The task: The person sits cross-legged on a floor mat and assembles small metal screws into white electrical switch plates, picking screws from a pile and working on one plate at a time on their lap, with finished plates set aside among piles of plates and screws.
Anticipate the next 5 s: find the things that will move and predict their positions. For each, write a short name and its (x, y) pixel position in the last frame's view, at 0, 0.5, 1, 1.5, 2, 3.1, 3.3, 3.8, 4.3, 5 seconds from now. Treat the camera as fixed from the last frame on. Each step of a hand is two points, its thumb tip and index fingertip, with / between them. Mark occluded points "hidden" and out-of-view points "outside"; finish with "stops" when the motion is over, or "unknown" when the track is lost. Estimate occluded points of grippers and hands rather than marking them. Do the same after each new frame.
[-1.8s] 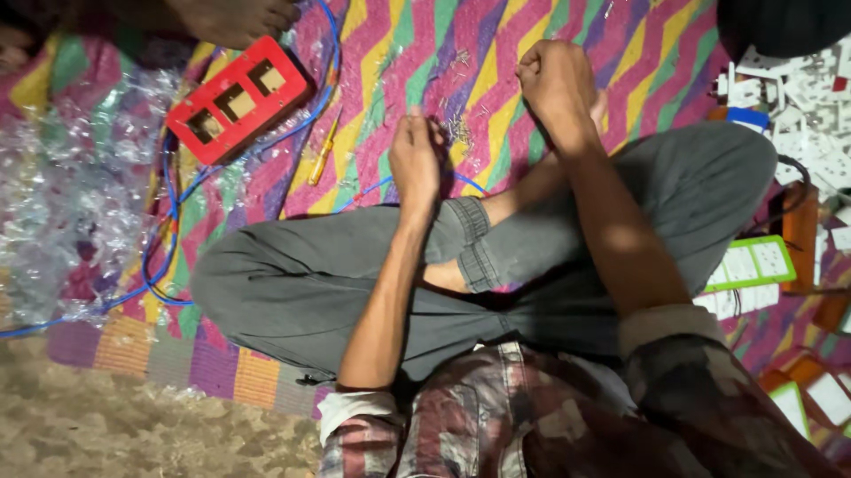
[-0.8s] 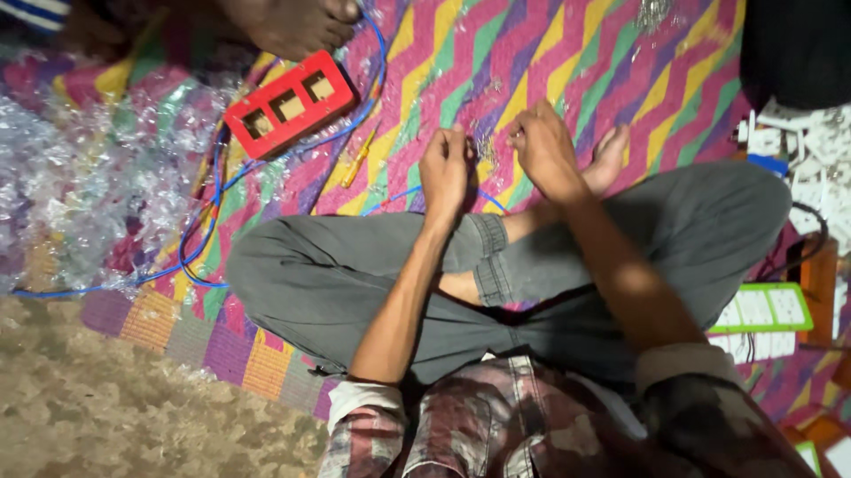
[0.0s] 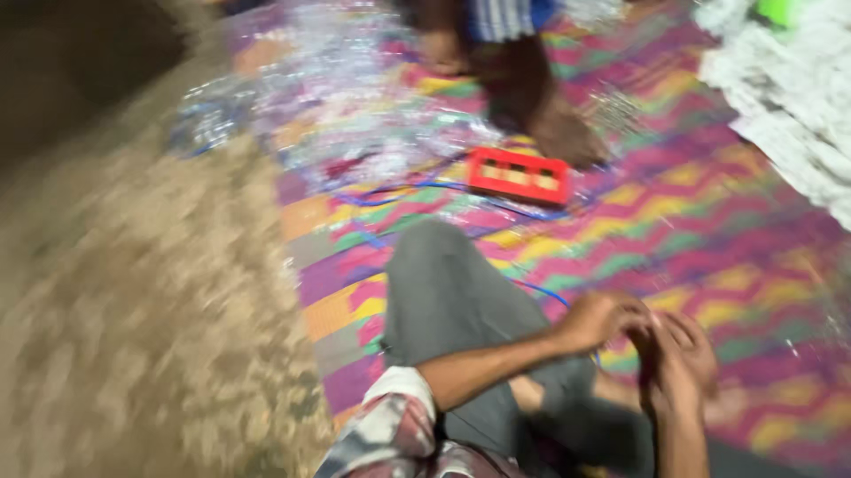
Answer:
left hand: (643, 320)/(647, 316) (646, 321)/(644, 303) (639, 315)/(643, 316) (641, 313)/(643, 316) (642, 312)/(645, 315) (642, 312)/(645, 314) (642, 312)/(644, 314) (642, 312)/(645, 315) (639, 299)/(633, 315) (650, 297)/(627, 311)
right hand: (658, 324)/(669, 315) (655, 315)/(668, 298) (657, 321)/(662, 304) (665, 317)/(664, 300) (664, 316)/(664, 300) (666, 317)/(667, 297) (666, 317)/(667, 297) (666, 319)/(663, 301) (655, 317)/(658, 309) (656, 315)/(661, 311)

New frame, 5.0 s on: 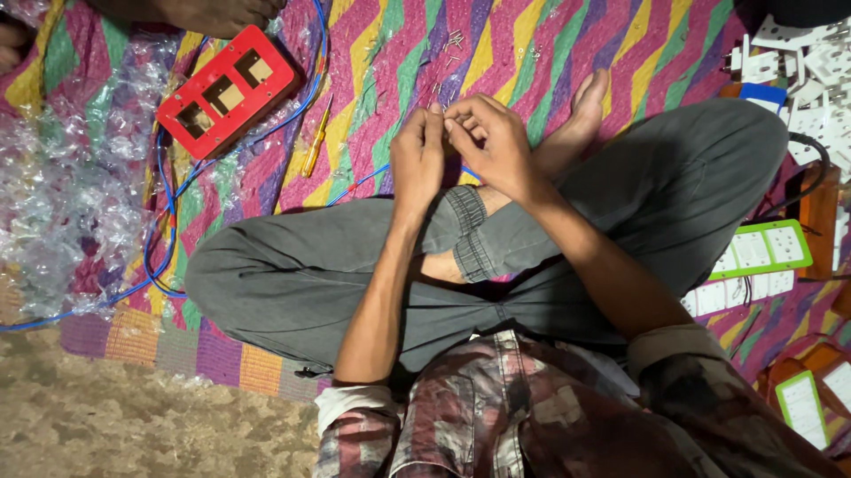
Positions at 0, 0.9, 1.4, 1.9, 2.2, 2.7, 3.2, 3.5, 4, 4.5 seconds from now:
small metal screw: hidden hidden hidden (461, 105) (456, 105) (443, 115) (445, 113) (442, 115) (446, 116) hidden
left hand: (435, 108)/(436, 134) (395, 100)/(414, 129) (413, 102)/(421, 132) (455, 112)/(456, 103) (451, 109)/(451, 105) (440, 115)/(444, 117) (439, 116)/(442, 120) (441, 117)/(444, 120) (439, 119)/(442, 120) (436, 123)/(442, 118)
right hand: (452, 121)/(453, 113) (482, 88)/(484, 79) (471, 108)/(469, 103) (471, 107)/(468, 101) (470, 104)/(463, 102) (452, 120)/(449, 106) (456, 115)/(449, 100) (455, 117)/(449, 106) (458, 110)/(453, 99) (455, 123)/(456, 109)

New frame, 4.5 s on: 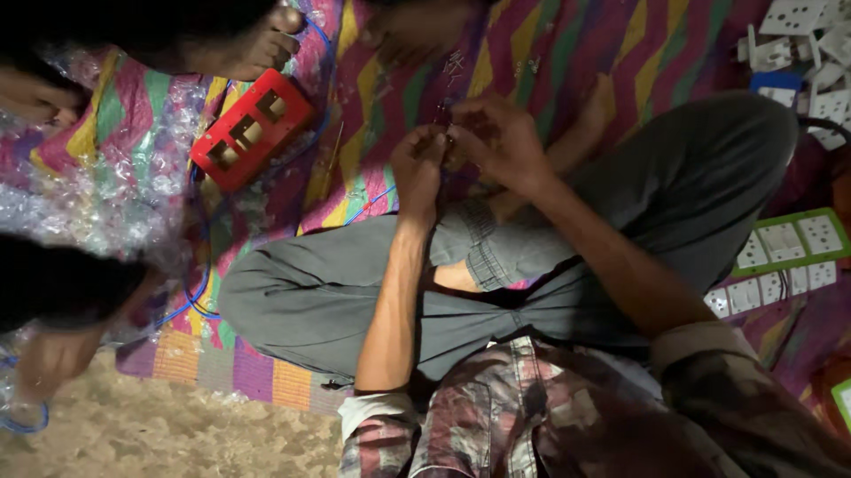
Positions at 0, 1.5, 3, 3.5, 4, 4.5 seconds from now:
small metal screw: hidden (448, 128) (452, 130) (518, 170) hidden hidden
left hand: (441, 137)/(447, 132) (445, 132)/(450, 135) (442, 121)/(449, 147) (509, 160)/(506, 178) (565, 104)/(548, 135) (542, 48)/(514, 90)
right hand: (457, 135)/(456, 123) (462, 128)/(461, 118) (462, 138)/(458, 125) (528, 180)/(530, 169) (586, 151)/(586, 140) (621, 83)/(618, 79)

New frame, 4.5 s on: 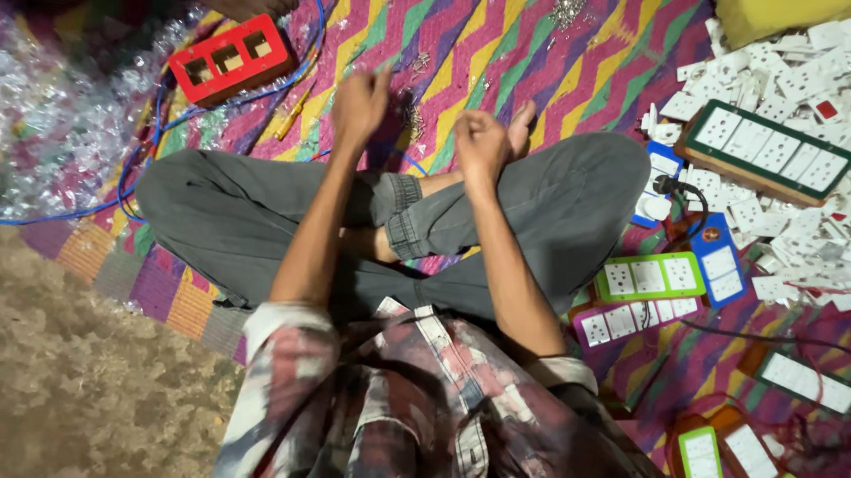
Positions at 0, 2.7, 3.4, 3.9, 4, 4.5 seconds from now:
left hand: (396, 50)/(383, 82) (351, 116)/(358, 12) (302, 60)/(347, 0) (292, 19)/outside (289, 21)/outside (276, 98)/(322, 29)
right hand: (457, 98)/(460, 98) (541, 285)/(533, 288) (511, 218)/(504, 224) (485, 207)/(481, 215) (474, 208)/(470, 216) (461, 249)/(457, 253)

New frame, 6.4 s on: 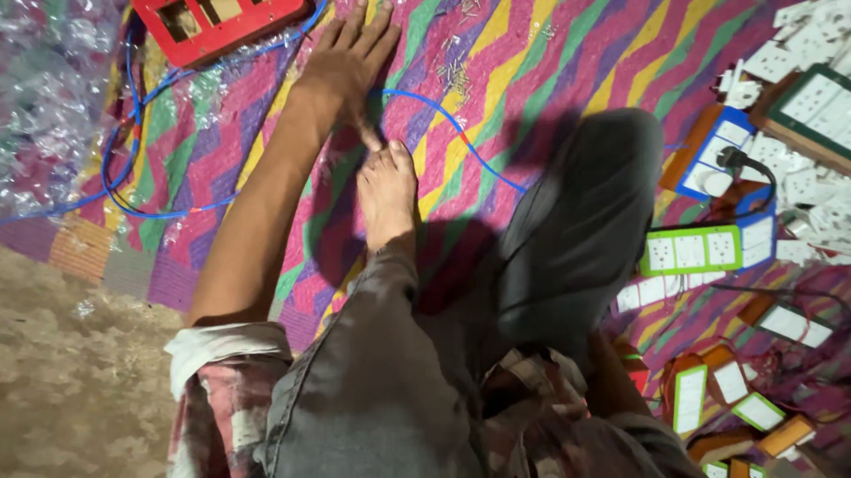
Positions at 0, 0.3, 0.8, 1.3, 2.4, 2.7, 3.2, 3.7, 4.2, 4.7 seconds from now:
small metal screw: hidden hidden hidden hidden (448, 66) (451, 78) (455, 102) (449, 91) (443, 89) (439, 86)
left hand: (370, 154)/(399, 20) (417, 161)/(389, 53) (466, 120)/(456, 122) (438, 117)/(431, 122) (453, 81)/(445, 68) (448, 89)/(445, 79) (443, 107)/(453, 100) (440, 92)/(448, 90) (436, 90)/(443, 86) (434, 84)/(442, 79)
right hand: (531, 261)/(532, 250) (569, 276)/(570, 262) (490, 107)/(486, 84) (454, 98)/(448, 87) (457, 71)/(458, 65) (460, 86)/(460, 80) (466, 106)/(464, 100) (460, 93)/(454, 82) (455, 93)/(450, 76) (449, 93)/(443, 75)

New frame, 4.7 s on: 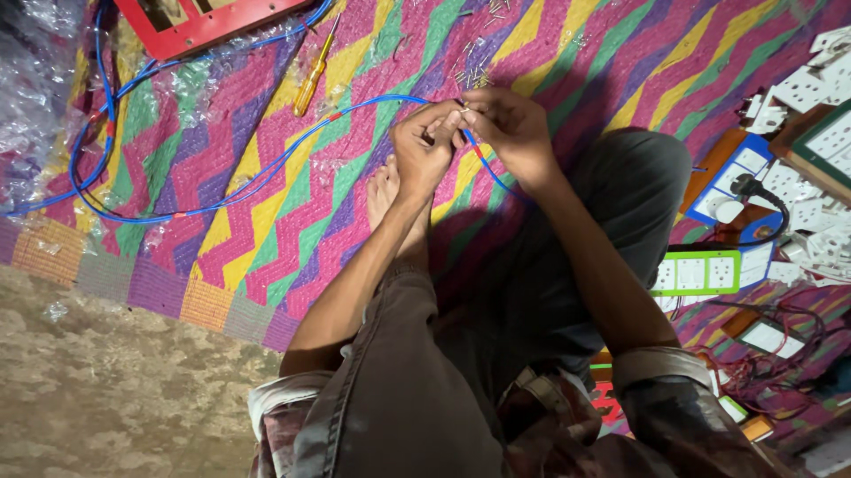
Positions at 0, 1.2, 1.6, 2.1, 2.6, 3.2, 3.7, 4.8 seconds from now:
left hand: (460, 107)/(469, 103) (451, 106)/(456, 124) (451, 105)/(453, 122) (455, 101)/(457, 118) (457, 98)/(462, 115) (455, 97)/(463, 117) (459, 96)/(462, 114) (466, 101)/(470, 96)
right hand: (474, 117)/(469, 96) (464, 119)/(466, 113) (462, 120)/(464, 111) (476, 96)/(479, 95) (555, 19)/(561, 15) (477, 56)/(479, 38) (472, 60)/(478, 56) (476, 103)/(475, 85)

